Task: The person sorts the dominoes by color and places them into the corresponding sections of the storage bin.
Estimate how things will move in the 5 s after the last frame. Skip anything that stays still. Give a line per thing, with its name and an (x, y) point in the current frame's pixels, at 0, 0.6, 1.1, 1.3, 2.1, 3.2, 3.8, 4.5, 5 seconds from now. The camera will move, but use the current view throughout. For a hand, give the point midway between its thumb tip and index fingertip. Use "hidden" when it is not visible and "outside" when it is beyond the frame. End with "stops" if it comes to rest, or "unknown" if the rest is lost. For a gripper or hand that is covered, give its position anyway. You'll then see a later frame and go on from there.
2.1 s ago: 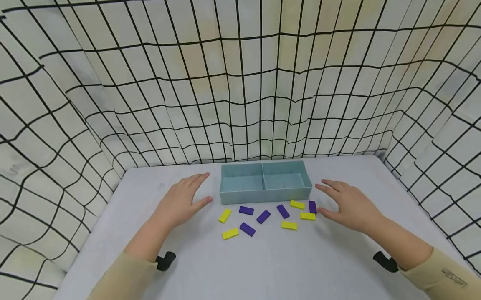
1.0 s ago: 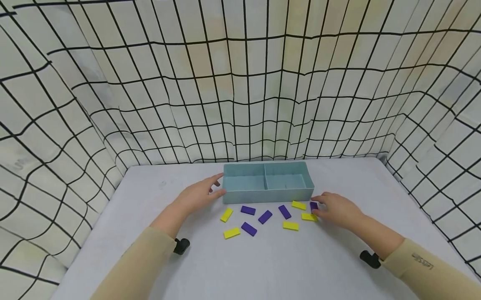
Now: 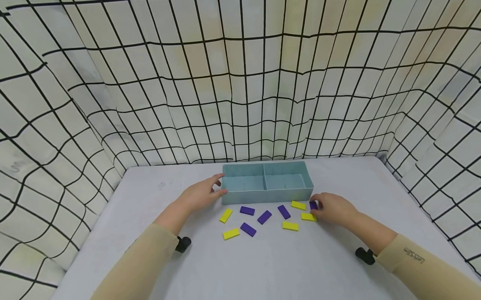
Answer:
purple domino: (313, 205) (317, 206) (324, 201) (327, 195) (314, 181) (256, 179) (242, 181) stops
right hand: (301, 209) (304, 209) (311, 203) (315, 197) (304, 184) (249, 179) (234, 181) (231, 183) (230, 180)

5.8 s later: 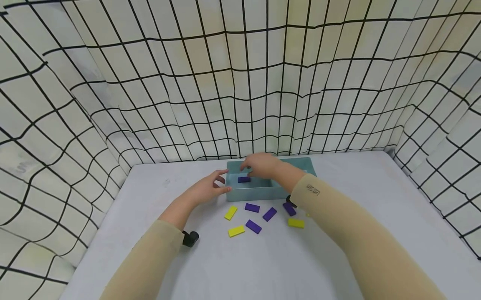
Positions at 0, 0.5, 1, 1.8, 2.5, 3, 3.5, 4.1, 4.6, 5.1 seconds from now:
purple domino: (289, 209) (289, 209) (289, 209) (289, 209) (289, 208) (289, 207) (291, 205) (289, 193) (274, 180) (265, 174)
right hand: (235, 174) (246, 173) (267, 182) (286, 203) (277, 210) (276, 209) (280, 207) (279, 195) (263, 182) (254, 176)

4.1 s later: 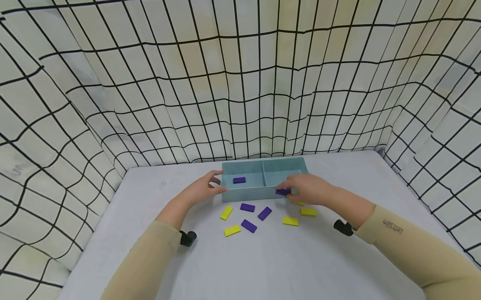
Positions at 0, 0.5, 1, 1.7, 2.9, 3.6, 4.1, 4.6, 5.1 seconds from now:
purple domino: (283, 192) (268, 179) (259, 173) (252, 176) stops
right hand: (273, 195) (258, 182) (249, 176) (243, 176) (242, 176) (242, 174) (254, 188) (260, 199) (256, 209)

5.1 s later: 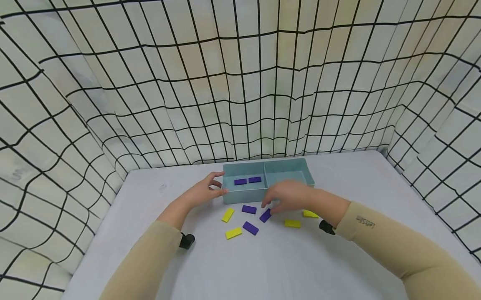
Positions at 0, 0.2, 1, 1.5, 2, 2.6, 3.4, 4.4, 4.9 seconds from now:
purple domino: (266, 215) (266, 215) (267, 216) (265, 208) (259, 190) (248, 180) (241, 186) stops
right hand: (257, 211) (256, 214) (255, 219) (253, 210) (247, 193) (236, 182) (231, 187) (230, 183) (236, 181)

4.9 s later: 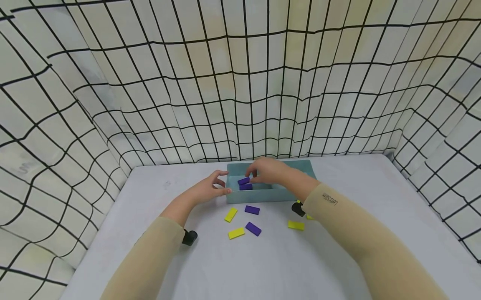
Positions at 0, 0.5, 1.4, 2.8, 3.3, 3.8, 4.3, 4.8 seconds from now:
purple domino: (253, 228) (253, 228) (253, 228) (253, 228) (254, 222) (256, 198) (260, 181) (258, 180)
right hand: (239, 181) (247, 191) (249, 217) (241, 232) (242, 223) (244, 201) (248, 183) (247, 181)

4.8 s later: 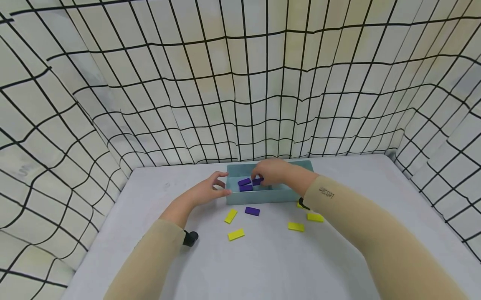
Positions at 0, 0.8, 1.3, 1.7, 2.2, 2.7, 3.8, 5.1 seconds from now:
purple domino: (253, 211) (253, 211) (253, 211) (253, 211) (253, 211) (253, 211) (252, 212) (256, 197)
right hand: (248, 182) (249, 181) (247, 180) (245, 179) (248, 188) (251, 204) (241, 214) (246, 201)

